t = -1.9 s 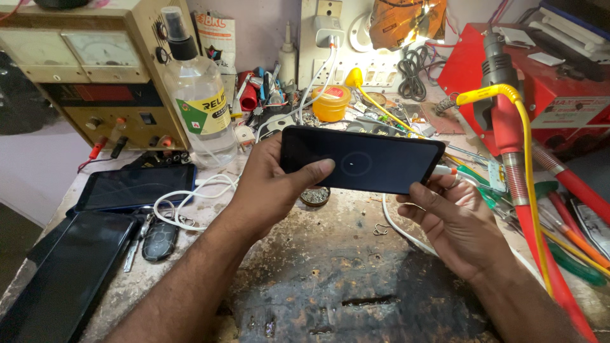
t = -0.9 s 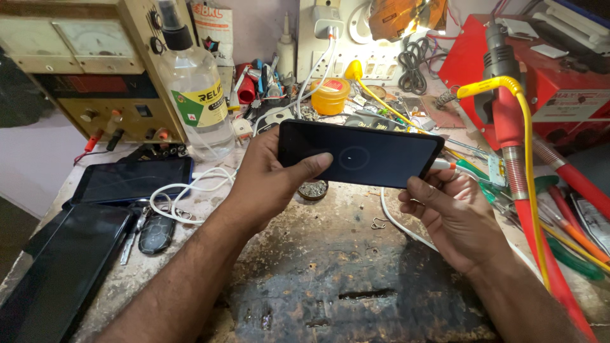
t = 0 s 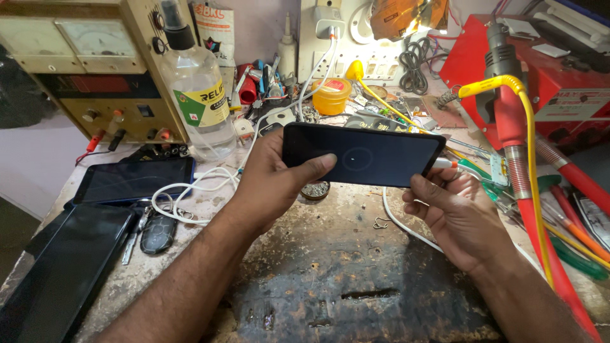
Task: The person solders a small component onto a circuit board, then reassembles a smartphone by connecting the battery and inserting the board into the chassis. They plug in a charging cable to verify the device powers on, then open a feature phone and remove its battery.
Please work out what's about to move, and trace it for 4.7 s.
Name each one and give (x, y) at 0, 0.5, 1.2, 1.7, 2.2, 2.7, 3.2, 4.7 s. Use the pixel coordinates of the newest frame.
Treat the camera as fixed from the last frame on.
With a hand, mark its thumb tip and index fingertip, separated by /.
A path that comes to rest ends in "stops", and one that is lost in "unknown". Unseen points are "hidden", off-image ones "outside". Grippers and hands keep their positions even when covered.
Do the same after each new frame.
black smartphone with open back: (363, 156) (372, 164) (380, 177) (378, 161) (368, 160) (358, 147) (353, 163) (363, 151)
white charging cable: (400, 225) (400, 224) (404, 227) (398, 224) (398, 224) (394, 220) (432, 245) (419, 258)
left hand: (332, 161)/(329, 146) (334, 172)/(330, 152) (330, 181)/(340, 166) (341, 171)/(336, 152) (333, 173)/(330, 149) (321, 159)/(316, 144) (323, 171)/(323, 149) (339, 123)/(335, 115)
right hand: (417, 180)/(425, 177) (419, 185)/(415, 173) (438, 181)/(445, 160) (432, 179)/(437, 165) (418, 181)/(421, 169) (410, 208)/(429, 202) (402, 187)/(393, 158) (386, 184)/(372, 162)

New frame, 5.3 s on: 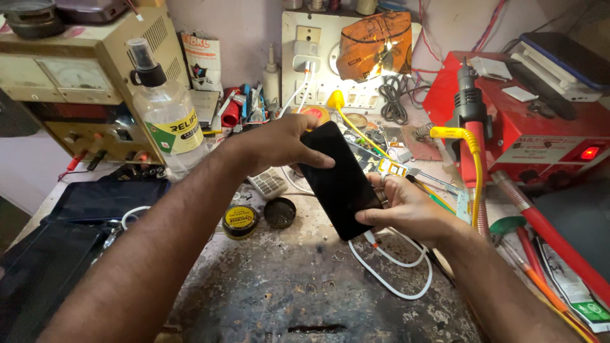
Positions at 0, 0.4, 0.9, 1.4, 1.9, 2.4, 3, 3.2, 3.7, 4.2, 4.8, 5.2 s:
black smartphone with open back: (339, 180) (334, 181) (349, 179) (366, 159) (348, 158) (358, 144) (325, 168) (318, 162) (317, 165) (316, 165) (327, 168) (326, 167)
left hand: (326, 162)/(331, 146) (320, 168)/(324, 159) (335, 163)/(332, 143) (350, 117)/(339, 109) (354, 120)/(320, 122) (362, 180)/(350, 151) (350, 164)/(358, 167) (322, 148)/(353, 156) (289, 132)/(322, 131) (302, 142)/(312, 140) (305, 134)/(324, 139) (287, 134)/(292, 113)
right hand: (359, 217)/(345, 190) (353, 217)/(344, 186) (367, 205)/(359, 182) (381, 187)/(374, 165) (363, 191)/(369, 162) (368, 181)/(369, 157) (342, 217)/(354, 184) (331, 224)/(341, 180) (325, 232)/(337, 183) (327, 234)/(339, 183) (334, 229)/(346, 177) (356, 232)/(354, 184)

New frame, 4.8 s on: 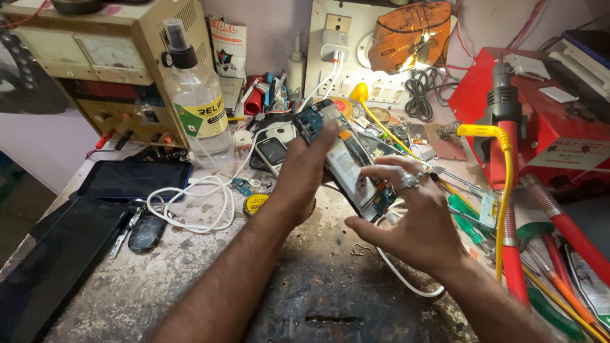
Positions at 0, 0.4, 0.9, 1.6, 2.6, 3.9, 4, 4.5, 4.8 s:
black smartphone with open back: (347, 162) (346, 160) (358, 173) (353, 175) (364, 179) (369, 188) (368, 186) (362, 178) (368, 175)
white charging cable: (413, 287) (408, 288) (406, 291) (408, 289) (419, 291) (415, 287) (415, 286) (413, 269) (413, 269)
light blue phone midframe: (451, 185) (451, 185) (451, 185) (451, 185) (451, 185) (413, 174) stops
left hand: (326, 126)/(345, 132) (311, 124)/(316, 104) (334, 161)/(330, 130) (343, 155)/(340, 139) (364, 153)/(364, 144) (369, 165)/(361, 142) (367, 162)/(360, 139) (358, 138)/(354, 127) (334, 166)/(338, 156)
right hand: (350, 224)/(366, 171) (373, 228)/(373, 179) (431, 209)/(383, 185) (385, 213)/(375, 194) (373, 216)/(364, 197) (403, 178)/(406, 170) (401, 179)/(404, 171) (406, 173)/(407, 162) (404, 196)/(418, 168)

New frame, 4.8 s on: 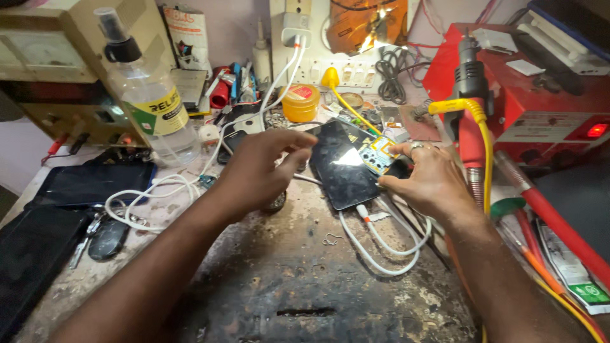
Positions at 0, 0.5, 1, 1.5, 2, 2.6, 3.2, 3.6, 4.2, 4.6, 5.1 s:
beige feature phone: (235, 143) (235, 143) (243, 146) (253, 169) (254, 174) (261, 179) (269, 178) (271, 167) (278, 181) (274, 179) (272, 189)
beige phone back cover: hidden hidden hidden (273, 175) (258, 180) (262, 188) (277, 189) (288, 178) (302, 195) (302, 196) (303, 204)
light blue phone midframe: (386, 160) (405, 165) (419, 169) stops
small round tin with yellow lid: (238, 205) (238, 205) (241, 193) hidden hidden (216, 184) stops
left hand: (309, 156)/(313, 145) (243, 147)/(248, 143) (251, 213)/(242, 186) (263, 191)/(258, 171) (256, 176)/(266, 170) (262, 187)/(266, 172) (285, 187)/(282, 168) (284, 186)/(268, 145) (305, 202)/(284, 164) (320, 248)/(285, 159) (323, 248)/(280, 170)
right hand: (384, 180)/(397, 152) (365, 170)/(376, 146) (270, 174)/(286, 168) (295, 194)/(297, 164) (361, 112)/(329, 129) (341, 118)/(311, 137) (295, 247)/(296, 176) (314, 241)/(310, 190) (342, 244)/(326, 204) (336, 254)/(346, 228) (336, 251)/(341, 231)

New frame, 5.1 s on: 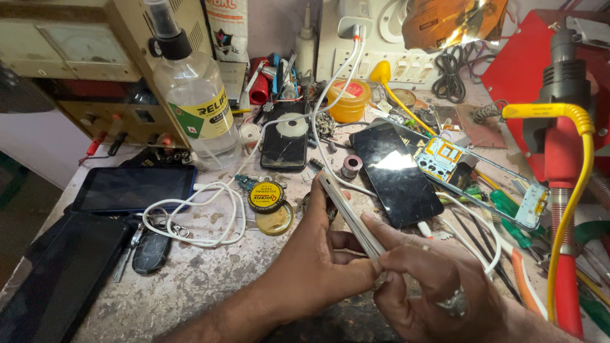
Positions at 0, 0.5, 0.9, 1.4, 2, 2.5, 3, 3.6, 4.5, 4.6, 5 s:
beige feature phone: (353, 220) (343, 216) (221, 135) (236, 136) (253, 147) (268, 150) (354, 208) (380, 204) (261, 141) (272, 144) (289, 160)
beige phone back cover: (358, 219) (367, 188) (332, 304) (309, 297) (309, 297) (251, 272) (265, 288) stops
black feature phone battery: hidden hidden (221, 139) (231, 143) (253, 158) (267, 165) (352, 229) (340, 237) (328, 245) (296, 262) (269, 271)
left hand: (374, 265)/(319, 172) (366, 255)/(313, 161) (231, 147)/(203, 79) (242, 135)/(223, 83) (221, 118)/(247, 83) (224, 122)/(271, 88) (327, 193)/(359, 147) (359, 227)/(382, 175) (222, 120)/(265, 104) (236, 124)/(277, 109) (256, 134)/(302, 120)
right hand: (386, 267)/(399, 250) (407, 237)/(396, 209) (386, 297)/(371, 290) (279, 240)/(275, 173) (284, 245)/(295, 220) (244, 298)/(275, 268) (371, 206)/(359, 178) (385, 208)/(372, 188) (334, 251)/(321, 228) (306, 268)/(292, 246) (274, 265)/(287, 247)

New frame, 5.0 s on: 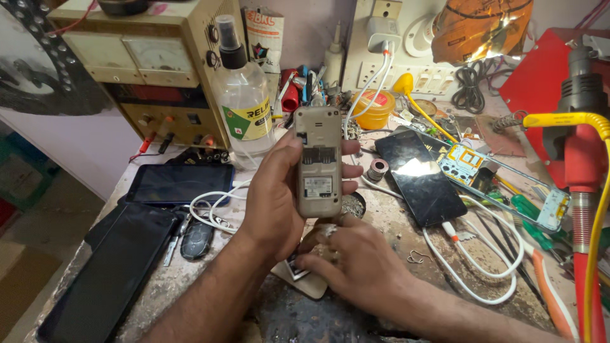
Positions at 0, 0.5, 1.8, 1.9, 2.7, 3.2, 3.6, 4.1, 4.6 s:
beige feature phone: (318, 162) (349, 158) (354, 198) (375, 236) (371, 277) stops
light blue phone midframe: (501, 184) (501, 184) (501, 184) (501, 184) (501, 184) (501, 184) (501, 184) (489, 175) (497, 170)
left hand: (291, 138)/(331, 126) (364, 184)/(333, 100) (360, 213)/(340, 157) (374, 260)/(363, 204) (364, 308)/(386, 248) (358, 304)/(382, 246) (356, 301)/(380, 246) (359, 304)/(382, 246) (360, 305)/(380, 247)
right hand: (300, 262)/(312, 246) (368, 181)/(363, 160) (395, 273)/(391, 255) (466, 247)/(461, 234) (500, 205)/(502, 201) (526, 168)/(523, 170) (523, 188)/(515, 188) (516, 187)/(522, 189) (520, 165)/(532, 163)

